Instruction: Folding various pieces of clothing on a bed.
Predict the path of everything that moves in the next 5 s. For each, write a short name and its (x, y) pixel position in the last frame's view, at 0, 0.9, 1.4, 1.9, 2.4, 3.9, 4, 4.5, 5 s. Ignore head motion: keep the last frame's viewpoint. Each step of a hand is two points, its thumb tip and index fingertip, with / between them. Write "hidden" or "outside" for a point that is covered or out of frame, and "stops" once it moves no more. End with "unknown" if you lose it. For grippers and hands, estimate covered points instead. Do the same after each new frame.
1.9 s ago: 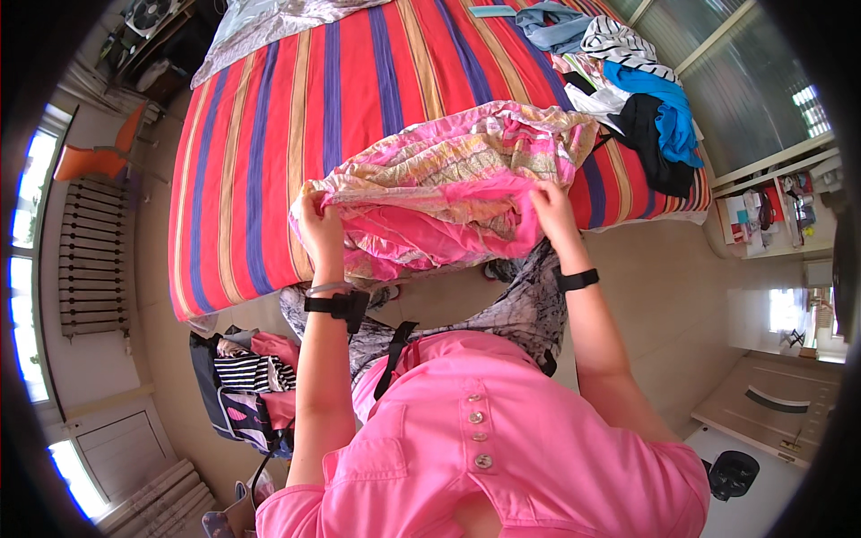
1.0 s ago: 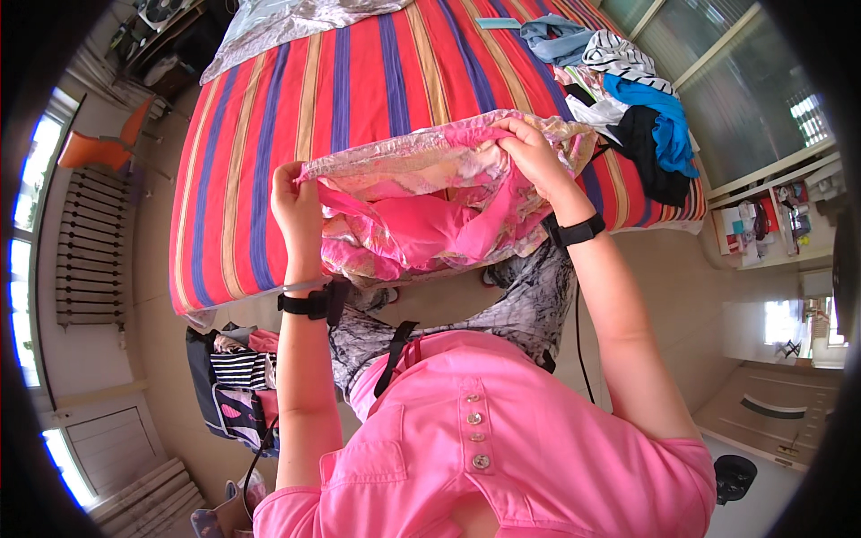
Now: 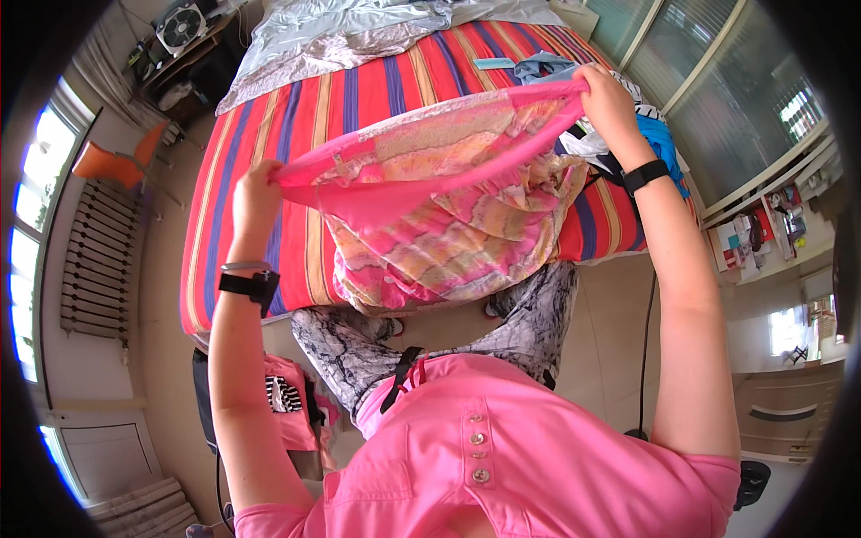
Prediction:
pink and yellow striped skirt: (444, 199) (428, 123) (394, 16) (417, 186) (428, 242) (430, 214) (432, 225) (426, 199) (427, 204)
left hand: (272, 180)/(278, 164) (219, 32)/(252, 31) (175, 12)/outside (275, 295)/(294, 283) (318, 350)/(327, 356) (300, 324)/(315, 319) (306, 335)/(320, 332) (317, 217)/(318, 212) (320, 256)/(321, 255)
right hand: (586, 88)/(579, 76) outside outside (593, 226)/(575, 222) (575, 300)/(571, 306) (577, 267)/(570, 266) (573, 282)/(566, 282) (547, 177)/(544, 173) (546, 211)/(544, 213)

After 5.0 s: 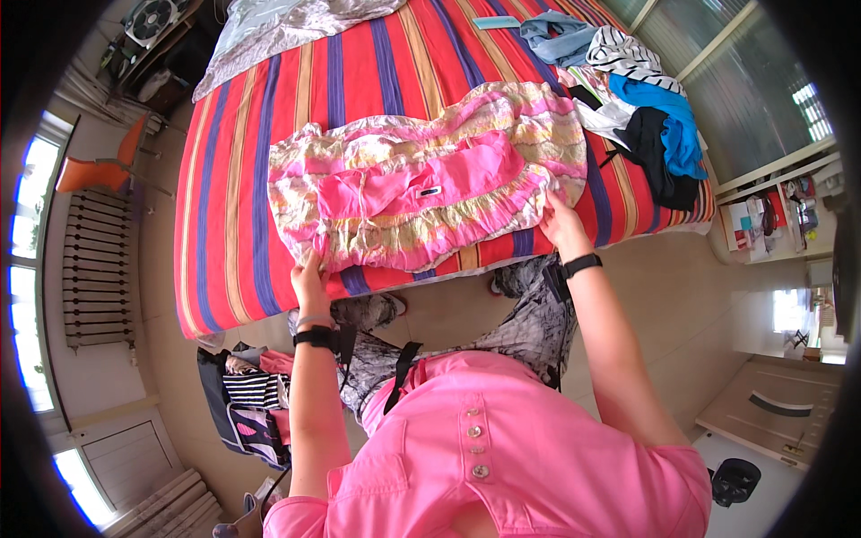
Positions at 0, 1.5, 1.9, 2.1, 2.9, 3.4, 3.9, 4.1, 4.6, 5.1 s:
pink and yellow striped skirt: (424, 186) (455, 169) (494, 145) (450, 201) (438, 143) (421, 190) (380, 203) (381, 205) (388, 232) (368, 200)
left hand: (311, 250)/(311, 248) (450, 241)/(416, 204) (395, 225)/(396, 209) (270, 206)/(283, 165) (316, 238)/(327, 226) (368, 286)/(357, 275) (373, 292)/(365, 280) (381, 291)/(374, 279) (395, 327)/(402, 324) (341, 220)/(338, 204)
right hand: (556, 189)/(554, 191) (468, 178)/(465, 172) (594, 109)/(587, 92) (616, 132)/(605, 113) (545, 155)/(537, 145) (501, 200)/(506, 195) (408, 261)/(400, 242) (435, 272)/(423, 233) (468, 270)/(455, 266) (403, 175)/(400, 154)

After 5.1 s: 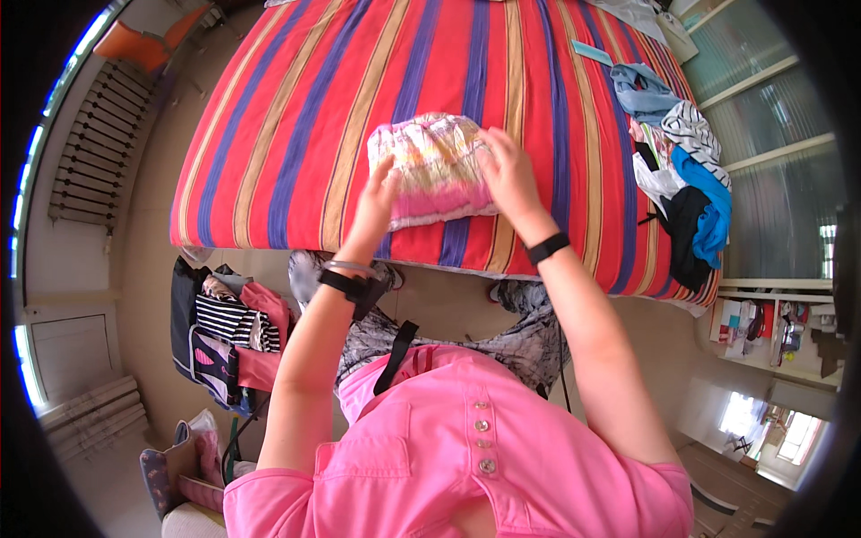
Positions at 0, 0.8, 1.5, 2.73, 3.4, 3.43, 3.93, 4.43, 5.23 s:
pink and yellow striped skirt: (433, 169) (425, 176) (216, 285) (235, 372) stops
bright blue polo shirt: (709, 204) (709, 204) (709, 204) (709, 204) (711, 210) (712, 213) (710, 214) (618, 250) (522, 271)
left hand: (398, 179)/(396, 161) (427, 240)/(432, 246) (231, 301)/(233, 276) (484, 218)/(478, 183) (472, 227)/(475, 198) (472, 228)/(475, 198) (474, 225)/(476, 196) (506, 247)/(515, 241) (250, 143)/(308, 81)
right hand: (476, 160)/(480, 139) (479, 222)/(479, 214) (493, 234)/(502, 206) (533, 231)/(525, 228) (674, 224)/(689, 223) (674, 224)/(691, 224) (645, 218)/(640, 215) (522, 279)/(554, 250) (576, 302)/(579, 268)

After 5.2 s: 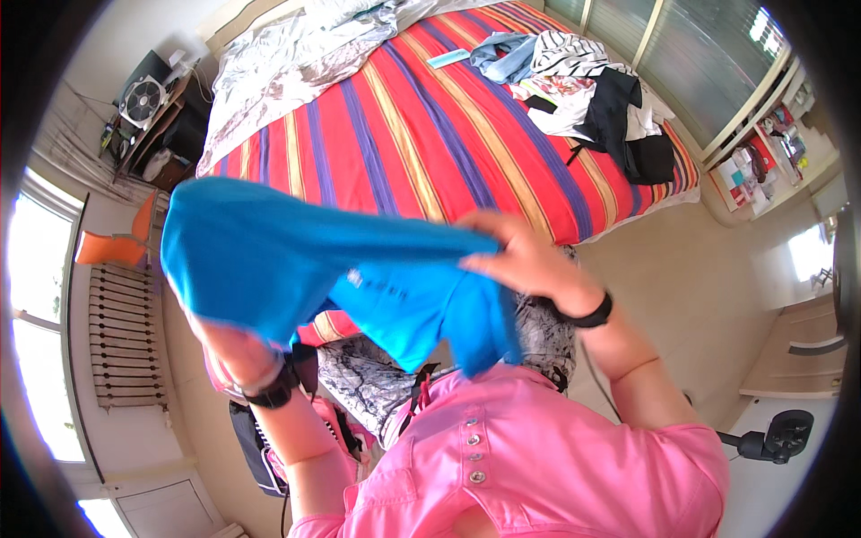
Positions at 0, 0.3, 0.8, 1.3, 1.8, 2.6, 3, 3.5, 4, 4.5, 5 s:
bright blue polo shirt: (350, 269) (409, 184) (423, 206) (407, 235) (413, 238) (392, 186) (390, 184) (417, 227) (412, 226) (409, 228) (407, 240)
left hand: (194, 280)/(206, 239) (288, 128)/(285, 110) (380, 271)/(364, 265) (341, 309)/(345, 302) (345, 282)/(349, 282) (207, 209)/(218, 202) (277, 274)/(281, 275) (316, 299)/(320, 299) (319, 274)/(319, 272) (370, 319)/(368, 287) (351, 327)/(360, 309)
right hand: (462, 265)/(453, 239) (502, 100)/(501, 93) (475, 221)/(467, 224) (544, 219)/(529, 223) (520, 216)/(503, 230) (563, 45)/(552, 49) (546, 150)/(543, 157) (542, 202)/(541, 211) (526, 188)/(528, 182) (506, 269)/(487, 238) (528, 244)/(518, 242)

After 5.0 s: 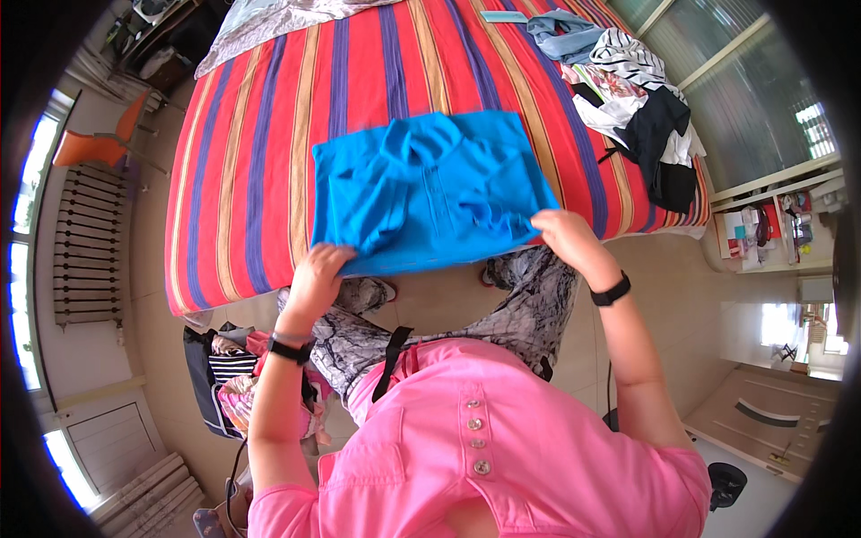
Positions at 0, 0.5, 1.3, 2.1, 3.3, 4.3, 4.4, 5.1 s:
bright blue polo shirt: (428, 192) (424, 181) (426, 187) (490, 158) (447, 217) (206, 393) (211, 364) (211, 364)
left hand: (337, 273)/(351, 256) (354, 172)/(345, 149) (335, 239)/(314, 233) (494, 226)/(494, 196) (451, 232)/(453, 225) (222, 362)/(224, 358) (237, 355)/(240, 351) (434, 227)/(416, 187)
right hand: (547, 231)/(537, 226) (502, 142)/(503, 130) (399, 195)/(409, 162) (515, 237)/(512, 235) (452, 271)/(452, 255) (465, 221)/(467, 194) (466, 222)/(468, 195) (474, 223)/(476, 207)

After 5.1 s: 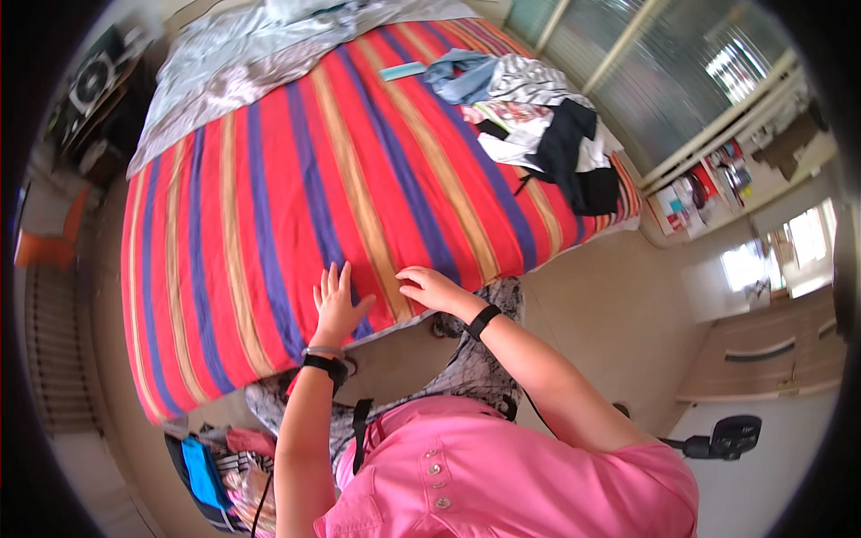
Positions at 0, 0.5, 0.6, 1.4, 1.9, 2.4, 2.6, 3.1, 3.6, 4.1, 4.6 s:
black trousers: (562, 144) (562, 144) (567, 146) (524, 161) (508, 154) (522, 152) (505, 154) (568, 207) (345, 334) (298, 295) (307, 288)
left hand: (372, 301)/(346, 266) (376, 320)/(351, 276) unknown
right hand: (408, 288)/(407, 272) (557, 212)/(568, 203) (566, 213)/(574, 207) (396, 262)/(397, 249) (484, 213)/(486, 208) (489, 208)/(491, 204) (466, 220)/(465, 221) (404, 355)/(397, 345) (420, 278)/(414, 271) (508, 178)/(503, 168) (465, 223)/(481, 201)

